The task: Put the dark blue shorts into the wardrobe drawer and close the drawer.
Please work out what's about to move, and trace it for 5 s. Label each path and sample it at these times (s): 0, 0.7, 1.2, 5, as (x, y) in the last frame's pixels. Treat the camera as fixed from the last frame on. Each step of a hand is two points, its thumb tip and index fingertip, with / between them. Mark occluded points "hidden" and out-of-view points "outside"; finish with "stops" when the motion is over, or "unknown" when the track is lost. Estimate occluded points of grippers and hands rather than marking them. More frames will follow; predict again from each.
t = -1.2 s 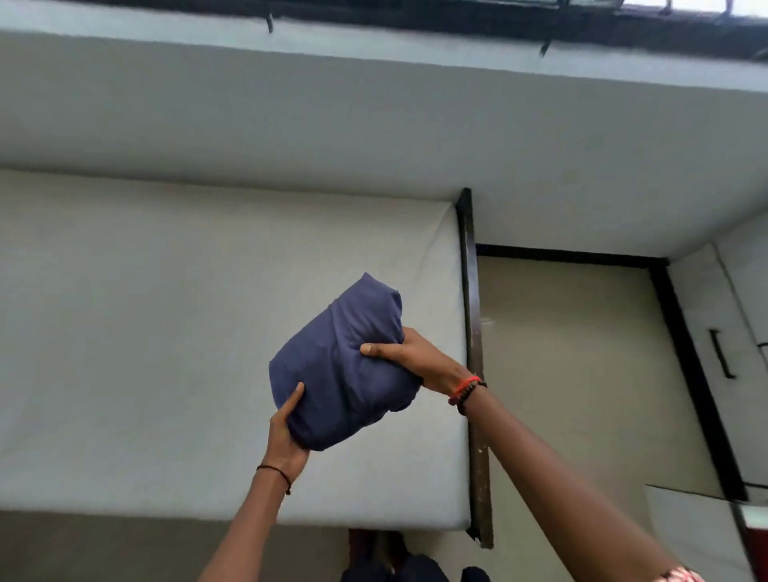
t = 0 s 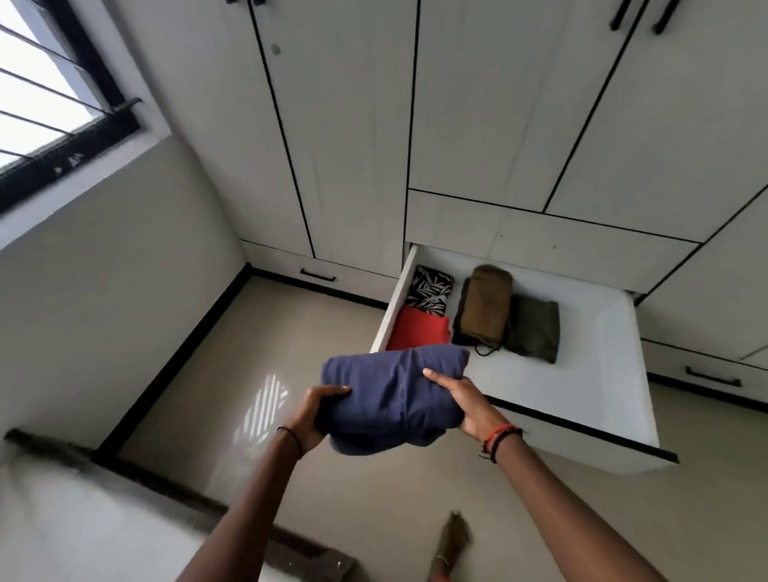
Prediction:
folded dark blue shorts: (394, 398) (500, 354) (493, 374) (508, 272)
white wardrobe drawer with black handle: (516, 354) (516, 354) (516, 354) (514, 277)
left hand: (358, 393)/(358, 388) (481, 333)/(478, 338) (469, 368)/(467, 359) (434, 272)/(446, 290)
right hand: (421, 373)/(423, 371) (526, 343)/(523, 351) (515, 385)/(516, 385) (587, 290)/(579, 313)

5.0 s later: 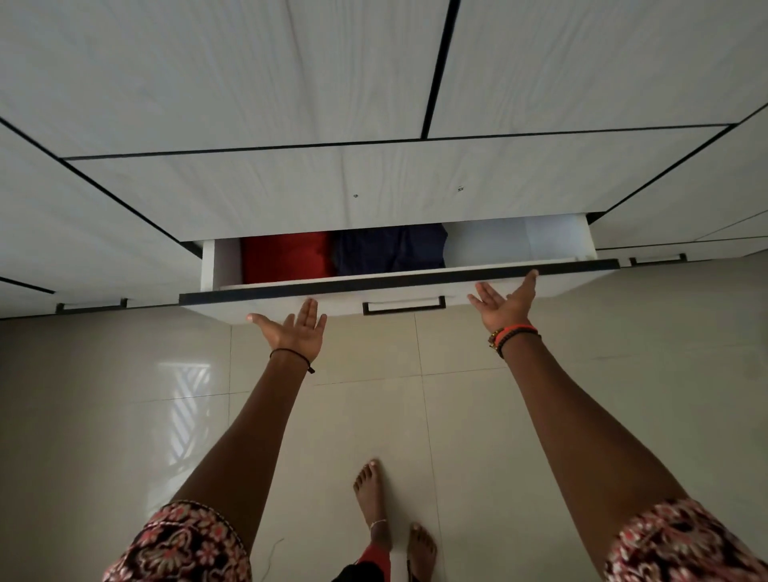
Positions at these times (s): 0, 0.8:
white wardrobe drawer with black handle: (402, 274) (397, 250)
left hand: (251, 312)/(296, 315) (250, 241)/(285, 257)
right hand: (530, 261)/(517, 285) (528, 209)/(510, 230)

